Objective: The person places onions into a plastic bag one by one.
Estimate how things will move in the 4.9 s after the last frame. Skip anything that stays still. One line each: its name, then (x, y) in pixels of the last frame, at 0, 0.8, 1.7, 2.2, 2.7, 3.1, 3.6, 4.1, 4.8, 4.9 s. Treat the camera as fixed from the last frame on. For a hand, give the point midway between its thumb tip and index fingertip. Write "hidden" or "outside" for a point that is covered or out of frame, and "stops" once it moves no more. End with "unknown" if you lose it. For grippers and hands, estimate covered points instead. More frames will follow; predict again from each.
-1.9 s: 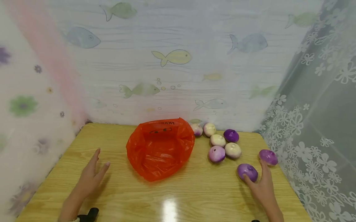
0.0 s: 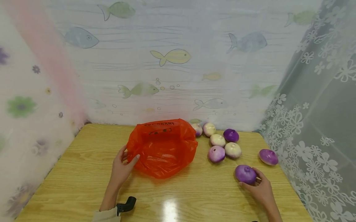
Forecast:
red plastic bag: (162, 149) (163, 148) (169, 150) (170, 149) (170, 150) (171, 150) (171, 150) (171, 152) stops
violet onion: (245, 174) (240, 174) (219, 172) (209, 169) (198, 164) (180, 155) (168, 142) (162, 140) (160, 144) (160, 144)
left hand: (132, 149) (133, 150) (138, 151) (139, 151) stops
right hand: (245, 175) (240, 175) (220, 173) (209, 169) (198, 164) (180, 156) (167, 143) (161, 141) (157, 145) (157, 146)

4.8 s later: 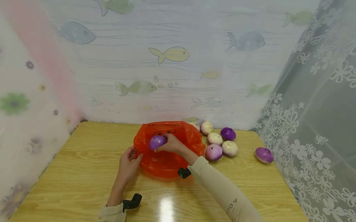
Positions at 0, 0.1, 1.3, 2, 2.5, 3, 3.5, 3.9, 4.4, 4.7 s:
violet onion: (158, 142) (158, 143) (162, 151) (159, 150) stops
right hand: (155, 144) (155, 144) (159, 142) (184, 141) (207, 150) (215, 157) (215, 154) (212, 150) stops

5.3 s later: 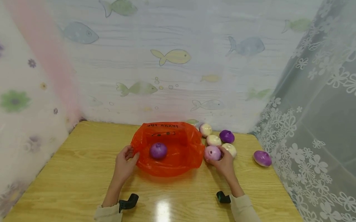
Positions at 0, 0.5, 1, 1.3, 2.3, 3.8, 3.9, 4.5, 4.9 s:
pale lilac onion: (212, 154) (215, 150) (216, 142) (210, 142) (161, 147) (157, 151) (158, 150) (158, 147) (157, 146)
right hand: (210, 153) (214, 149) (217, 140) (209, 141) (161, 144) (155, 150) (156, 149) (154, 147) (153, 146)

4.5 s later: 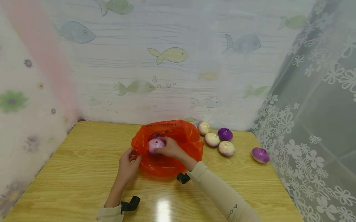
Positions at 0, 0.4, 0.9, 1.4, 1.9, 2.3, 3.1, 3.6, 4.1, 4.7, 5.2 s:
pale lilac onion: (156, 146) (156, 145) (151, 151) stops
white and purple onion: (226, 149) (226, 149) (226, 149) (226, 149) (226, 149) (226, 149) (226, 149) (227, 147) (228, 147) (225, 146) (209, 140)
right hand: (153, 145) (152, 144) (150, 142) (155, 141) (170, 137) (201, 135) (230, 147) (229, 147) (229, 147) (226, 146) (211, 140)

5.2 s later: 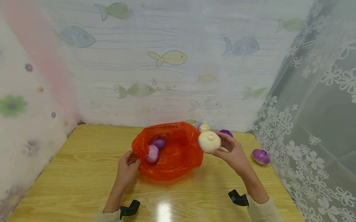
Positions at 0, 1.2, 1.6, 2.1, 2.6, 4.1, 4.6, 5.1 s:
white and purple onion: (209, 142) (160, 144) (164, 143) (166, 146) (166, 151) (167, 163) stops
right hand: (211, 142) (160, 141) (164, 141) (166, 144) (169, 144) (219, 150) (247, 163) (266, 163)

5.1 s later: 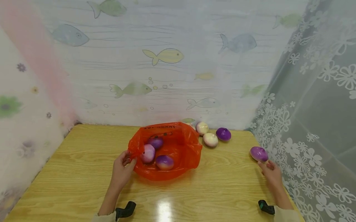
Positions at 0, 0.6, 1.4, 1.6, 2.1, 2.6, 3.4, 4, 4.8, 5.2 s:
magenta-purple onion: (259, 154) (259, 154) (257, 156) (255, 157) (241, 160) (227, 164) (186, 150) (157, 143) (149, 140) (148, 138)
right hand: (264, 160) (262, 154) (259, 156) (256, 157) (242, 161) (227, 164) (186, 150) (157, 142) (146, 139) (144, 137)

